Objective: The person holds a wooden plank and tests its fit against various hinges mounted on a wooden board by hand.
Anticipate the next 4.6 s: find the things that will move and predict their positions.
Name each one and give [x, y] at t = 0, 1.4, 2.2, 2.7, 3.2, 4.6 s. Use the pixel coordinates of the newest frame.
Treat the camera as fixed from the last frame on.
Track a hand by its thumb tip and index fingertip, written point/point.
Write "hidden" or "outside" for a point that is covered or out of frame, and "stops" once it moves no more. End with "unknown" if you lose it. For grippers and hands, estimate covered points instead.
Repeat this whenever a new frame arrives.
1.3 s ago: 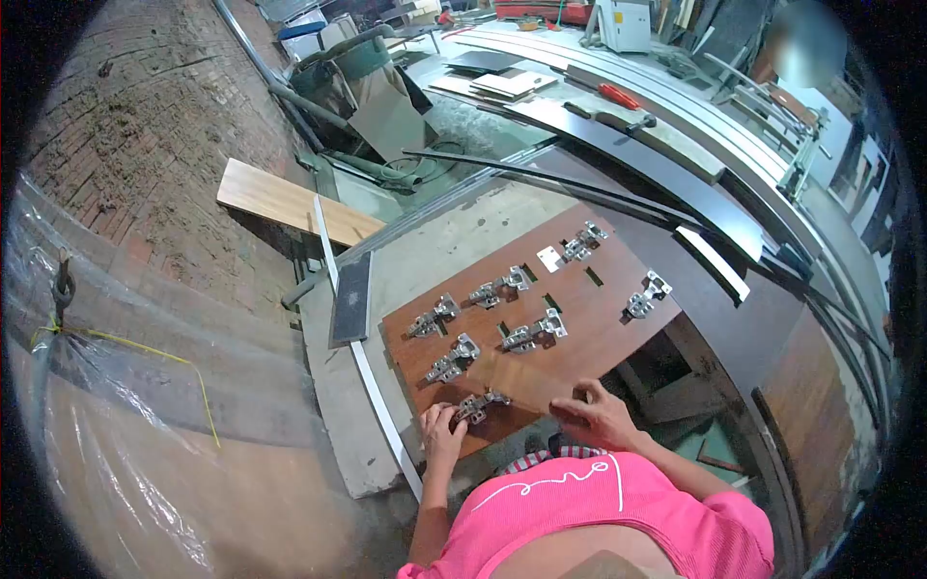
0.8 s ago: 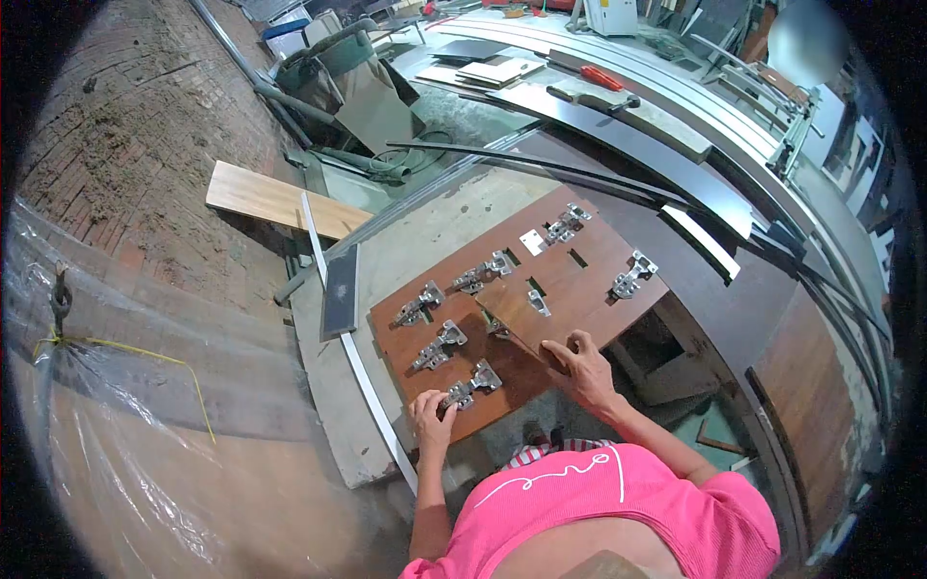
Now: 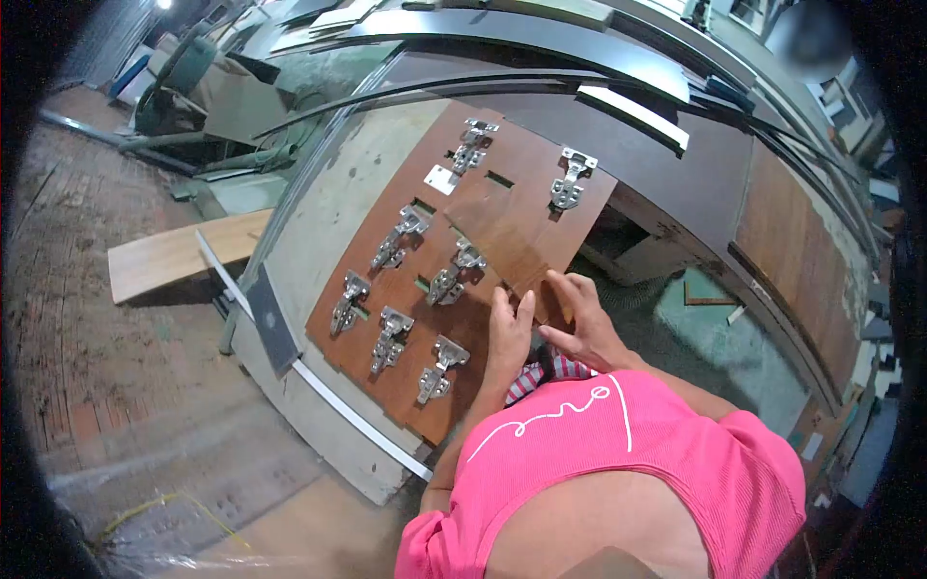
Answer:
narrow brown wooden plank: [510, 253] [519, 154] [523, 154] [530, 163] [443, 220] [420, 349]
left hand: [527, 291]/[522, 287] [540, 165]/[530, 165] [548, 171]/[537, 171] [547, 173]/[533, 169] [474, 231]/[468, 233] [447, 373]/[455, 371]
right hand: [544, 330]/[553, 275] [570, 169]/[558, 164] [573, 170]/[563, 169] [573, 172]/[559, 169] [498, 223]/[488, 223] [474, 347]/[466, 332]

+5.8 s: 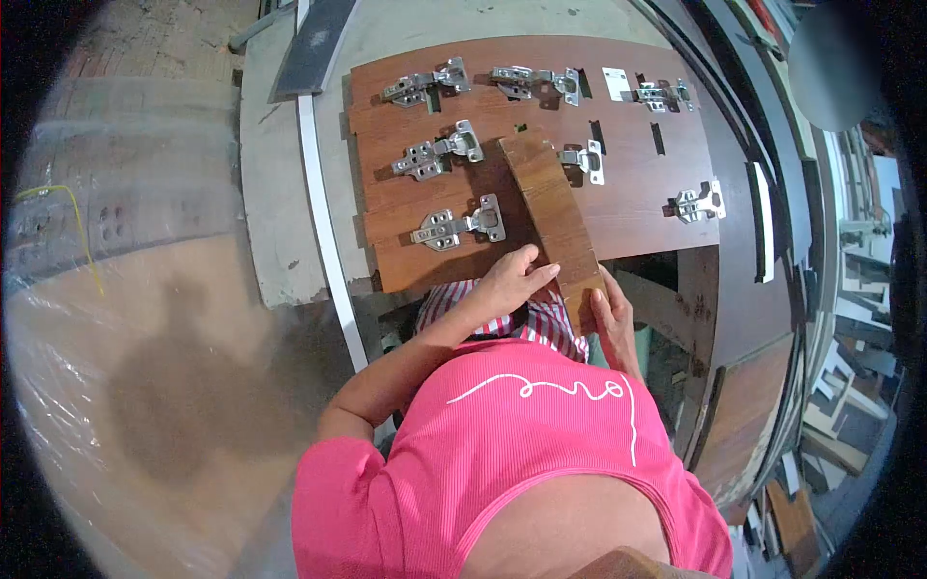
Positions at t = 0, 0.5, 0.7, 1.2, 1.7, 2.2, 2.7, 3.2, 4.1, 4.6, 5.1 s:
narrow brown wooden plank: [558, 224] [544, 239] [510, 260] [501, 260] [477, 209] [461, 207] [423, 148] [506, 138] [545, 220] [634, 228] [705, 262]
left hand: [556, 269]/[533, 272] [550, 292]/[542, 295] [527, 296]/[531, 306] [516, 298]/[523, 306] [479, 239]/[492, 257] [462, 234]/[470, 246] [441, 182]/[400, 154] [501, 179]/[468, 133] [553, 282]/[522, 233] [634, 284]/[603, 233] [692, 310]/[678, 258]
right hand: [594, 290]/[590, 269] [596, 305]/[589, 276] [581, 309]/[572, 279] [572, 309]/[565, 280] [540, 265]/[533, 237] [521, 260]/[511, 237] [464, 214]/[470, 191] [519, 213]/[531, 187] [580, 296]/[583, 265] [656, 300]/[659, 267] [707, 328]/[709, 303]

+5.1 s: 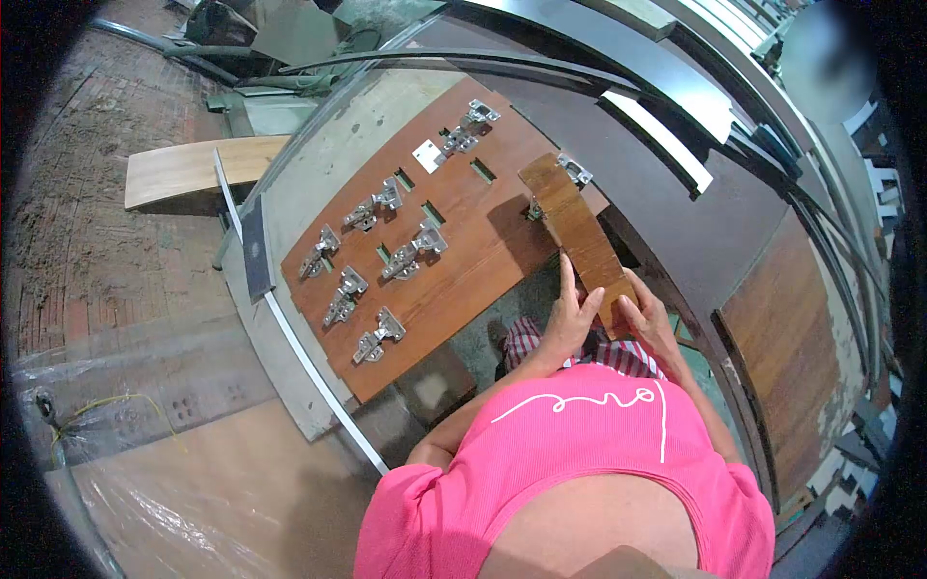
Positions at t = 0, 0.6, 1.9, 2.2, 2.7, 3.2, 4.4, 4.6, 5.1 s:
narrow brown wooden plank: [581, 239] [500, 171] [445, 271] [434, 282] [428, 283] [437, 297] [373, 267] [367, 266] [310, 294]
left hand: [598, 291]/[557, 254] [520, 210]/[483, 189] [476, 300]/[451, 283] [460, 312]/[446, 296] [445, 312]/[435, 298] [449, 332]/[444, 311] [379, 287]/[370, 273] [378, 289]/[373, 275] [328, 317]/[300, 308]
right hand: [622, 298]/[619, 270] [553, 217]/[551, 193] [503, 300]/[495, 275] [484, 312]/[478, 288] [470, 318]/[471, 291] [482, 338]/[489, 313] [399, 300]/[406, 280] [390, 307]/[399, 290] [348, 324]/[359, 298]

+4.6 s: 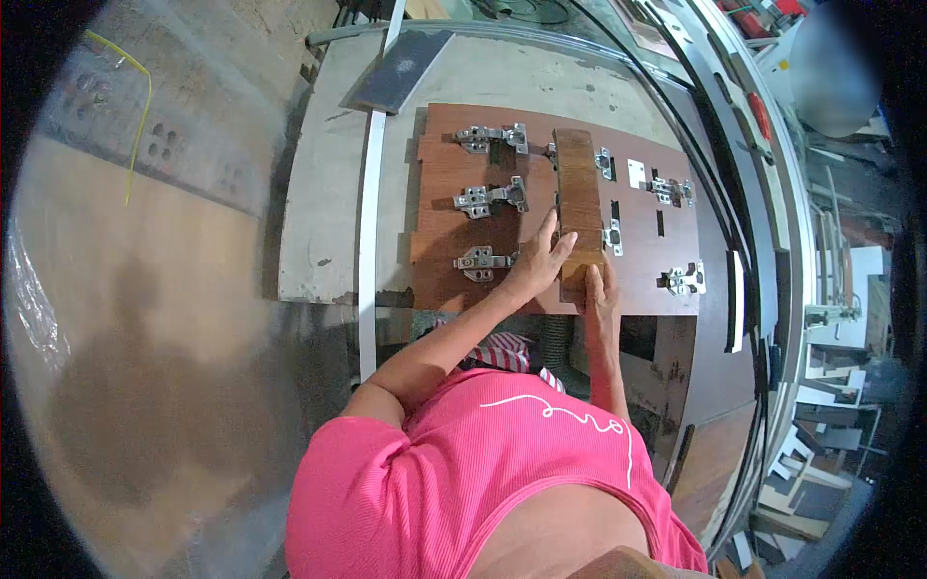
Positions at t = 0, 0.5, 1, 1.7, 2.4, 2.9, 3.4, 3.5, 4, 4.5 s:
narrow brown wooden plank: [581, 210] [519, 177] [497, 195] [525, 254] [514, 259] [521, 306] [519, 302] [518, 287] [516, 256] [504, 207]
left hand: [570, 234]/[554, 214] [524, 215]/[487, 175] [502, 217]/[469, 187] [537, 299]/[517, 275] [525, 296]/[510, 288] [536, 341]/[540, 349] [533, 334]/[535, 346] [537, 326]/[539, 338] [518, 275]/[521, 291] [495, 204]/[501, 223]
right hand: [595, 266]/[588, 253] [545, 242]/[549, 225] [520, 241]/[522, 226] [563, 313]/[556, 295] [553, 314]/[548, 297] [572, 351]/[564, 334] [566, 347]/[561, 331] [569, 339]/[562, 320] [555, 308]/[548, 291] [523, 259]/[523, 237]

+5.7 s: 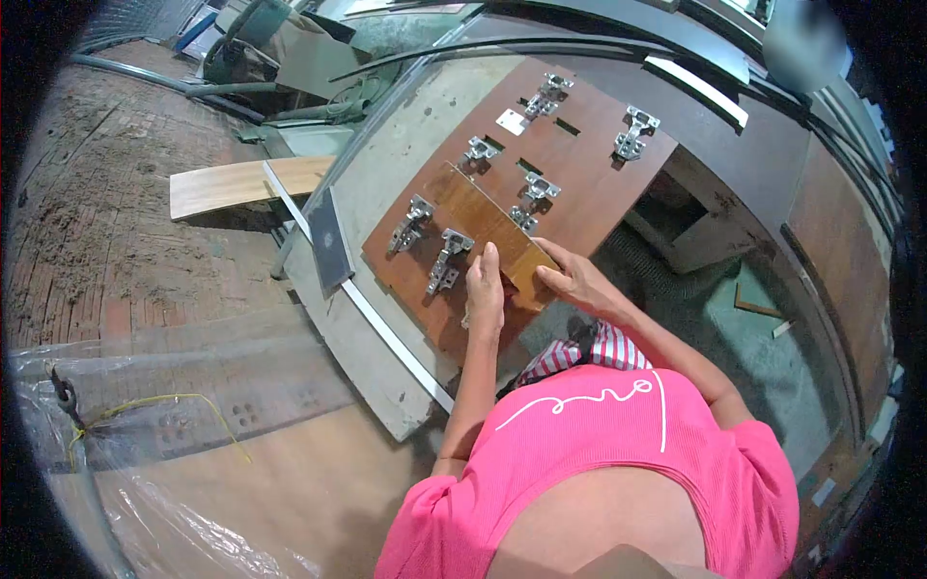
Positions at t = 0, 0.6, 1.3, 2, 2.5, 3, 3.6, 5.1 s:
narrow brown wooden plank: [490, 232] [560, 260] [666, 189] [636, 123] [605, 115] [627, 117] [692, 171] [590, 115]
left hand: [487, 245]/[504, 250] [567, 279]/[574, 302] [668, 209]/[665, 232] [643, 141]/[651, 163] [601, 132]/[606, 140] [618, 128]/[620, 139] [708, 191]/[706, 212] [610, 132]/[604, 140]
right hand: [539, 269]/[529, 251] [616, 287]/[604, 272] [707, 233]/[696, 220] [693, 146]/[675, 137] [653, 128]/[636, 123] [674, 138]/[656, 129] [744, 199]/[727, 194] [639, 134]/[625, 129]

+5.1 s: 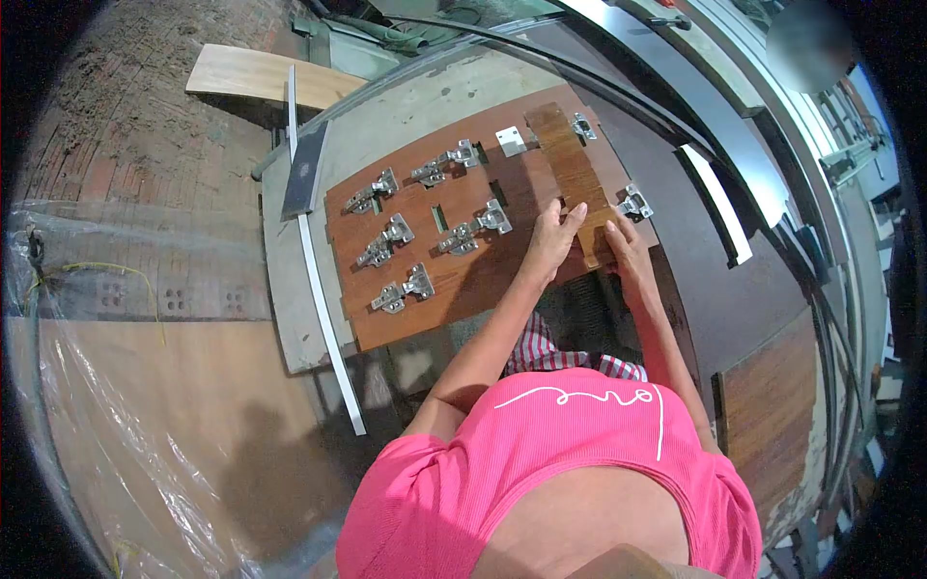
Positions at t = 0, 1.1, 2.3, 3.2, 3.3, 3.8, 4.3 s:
narrow brown wooden plank: [575, 178] [501, 264] [436, 206] [362, 229] [353, 226] [370, 231] [395, 267]
left hand: [583, 205]/[578, 207] [521, 289]/[523, 288] [438, 235]/[411, 212] [371, 250]/[351, 241] [364, 250]/[343, 240] [379, 265]/[376, 255] [411, 299]/[422, 297]
right hand: [610, 222]/[605, 207] [555, 294]/[545, 277] [465, 252]/[476, 236] [388, 257]/[400, 239] [384, 258]/[394, 239] [412, 270]/[421, 242] [429, 304]/[438, 278]

